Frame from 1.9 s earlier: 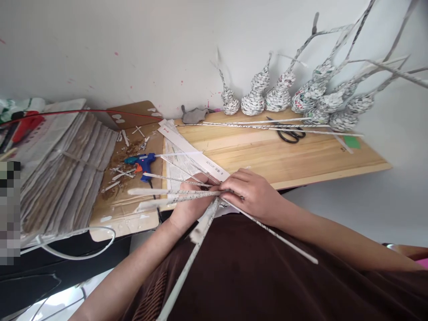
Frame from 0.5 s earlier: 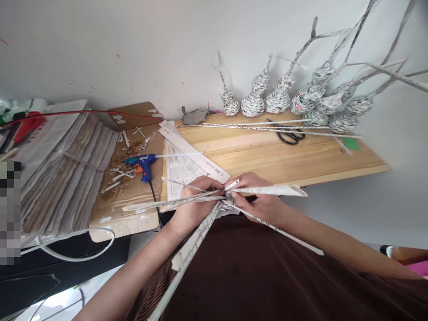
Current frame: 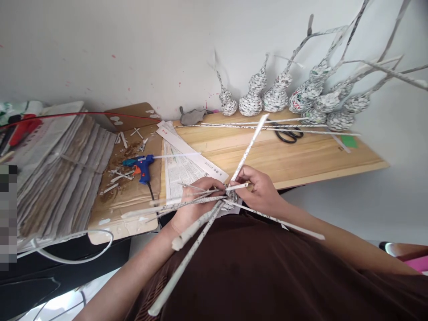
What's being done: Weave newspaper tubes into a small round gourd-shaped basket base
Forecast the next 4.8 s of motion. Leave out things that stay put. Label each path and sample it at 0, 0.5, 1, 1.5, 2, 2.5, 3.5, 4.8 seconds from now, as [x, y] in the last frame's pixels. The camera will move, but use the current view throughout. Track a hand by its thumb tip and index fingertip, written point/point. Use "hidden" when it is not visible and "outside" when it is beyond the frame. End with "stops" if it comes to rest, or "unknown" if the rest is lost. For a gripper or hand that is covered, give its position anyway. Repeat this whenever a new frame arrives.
left hand: [225, 192]/[225, 192] [226, 194]/[229, 194] [224, 193]/[227, 185] [224, 193]/[227, 178] [228, 190]/[230, 190] [232, 199]/[237, 194] [225, 188]/[230, 185] [224, 188]/[222, 190]

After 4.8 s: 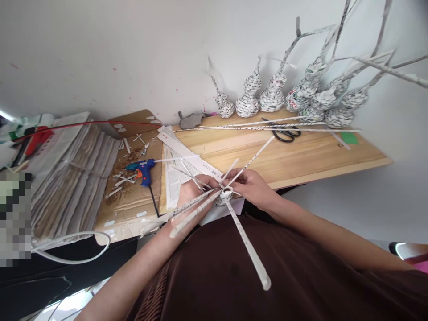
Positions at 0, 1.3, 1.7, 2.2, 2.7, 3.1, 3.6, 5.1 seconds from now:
partly woven newspaper basket with tube spokes: [223, 195] [221, 196] [220, 195] [222, 197] [222, 197] [222, 197] [221, 197] [216, 188]
left hand: [221, 189]/[219, 191] [215, 187]/[220, 186] [213, 186]/[218, 185] [218, 189]/[223, 191] [214, 189]/[220, 189] [215, 190]/[221, 185] [214, 190]/[218, 187] [206, 183]/[211, 180]
right hand: [222, 183]/[223, 182] [222, 192]/[221, 188] [225, 189]/[223, 187] [227, 185]/[227, 186] [229, 189]/[230, 187] [225, 204]/[230, 190] [222, 214]/[227, 202] [214, 197]/[215, 186]

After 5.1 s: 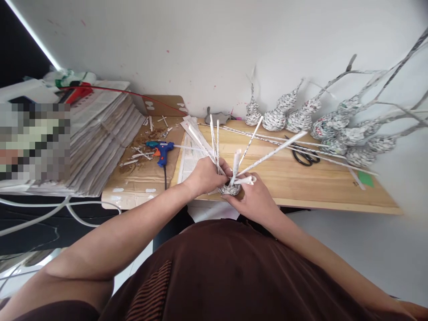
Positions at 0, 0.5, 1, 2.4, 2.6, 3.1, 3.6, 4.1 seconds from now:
left hand: [222, 180]/[228, 178] [226, 180]/[230, 182] [226, 181]/[233, 180] [227, 183]/[231, 179] [226, 184]/[230, 180] [226, 180]/[230, 181] [224, 183]/[230, 183] [225, 188]/[226, 183]
right hand: [225, 195]/[228, 185] [236, 196]/[234, 180] [242, 185]/[234, 184] [241, 183]/[234, 181] stops

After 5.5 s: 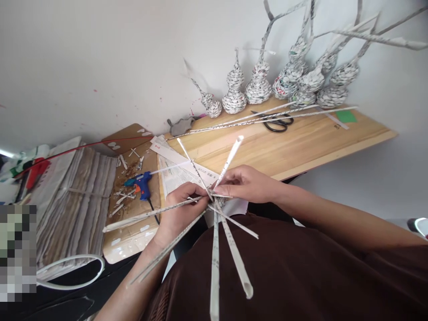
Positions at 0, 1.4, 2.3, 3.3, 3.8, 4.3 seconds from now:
partly woven newspaper basket with tube spokes: [216, 202] [214, 202] [210, 197] [207, 199] stops
left hand: [206, 196]/[206, 198] [212, 197]/[208, 186] [203, 192]/[199, 187] unknown
right hand: [215, 193]/[213, 195] [210, 186]/[209, 190] [210, 190]/[211, 184] [211, 189]/[208, 184] [212, 192]/[210, 193] [214, 193]/[210, 193]

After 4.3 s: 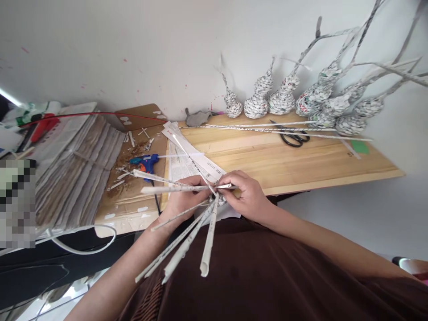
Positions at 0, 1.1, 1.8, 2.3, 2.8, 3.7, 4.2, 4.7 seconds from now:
partly woven newspaper basket with tube spokes: [217, 196] [216, 198] [211, 202] [199, 199] [197, 201] [202, 196] [201, 198] [199, 196]
left hand: [216, 189]/[215, 190] [212, 192]/[210, 192] [209, 193]/[205, 193] [194, 192]/[191, 193] [197, 194]/[196, 195] [199, 189]/[198, 190] [201, 191]/[198, 193] [200, 190]/[198, 190]
right hand: [223, 189]/[220, 189] [219, 193]/[217, 190] [213, 192]/[211, 193] [211, 195]/[205, 190] [200, 202]/[202, 201] [201, 200]/[198, 198] [202, 202]/[198, 196] [202, 202]/[192, 200]

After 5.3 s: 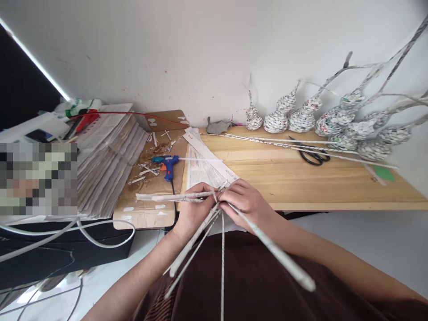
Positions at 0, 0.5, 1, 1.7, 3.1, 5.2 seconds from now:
partly woven newspaper basket with tube spokes: [220, 201] [225, 199] [222, 198] [222, 200] [227, 199] [168, 220]
left hand: [220, 194]/[218, 195] [221, 196]/[218, 195] [217, 202]/[225, 199] [219, 197]/[218, 195] [225, 193]/[226, 189] [162, 210]/[166, 210]
right hand: [222, 202]/[220, 205] [228, 189]/[231, 191] [226, 190]/[227, 194] [228, 198]/[224, 190] [236, 196]/[227, 187] [175, 213]/[170, 208]

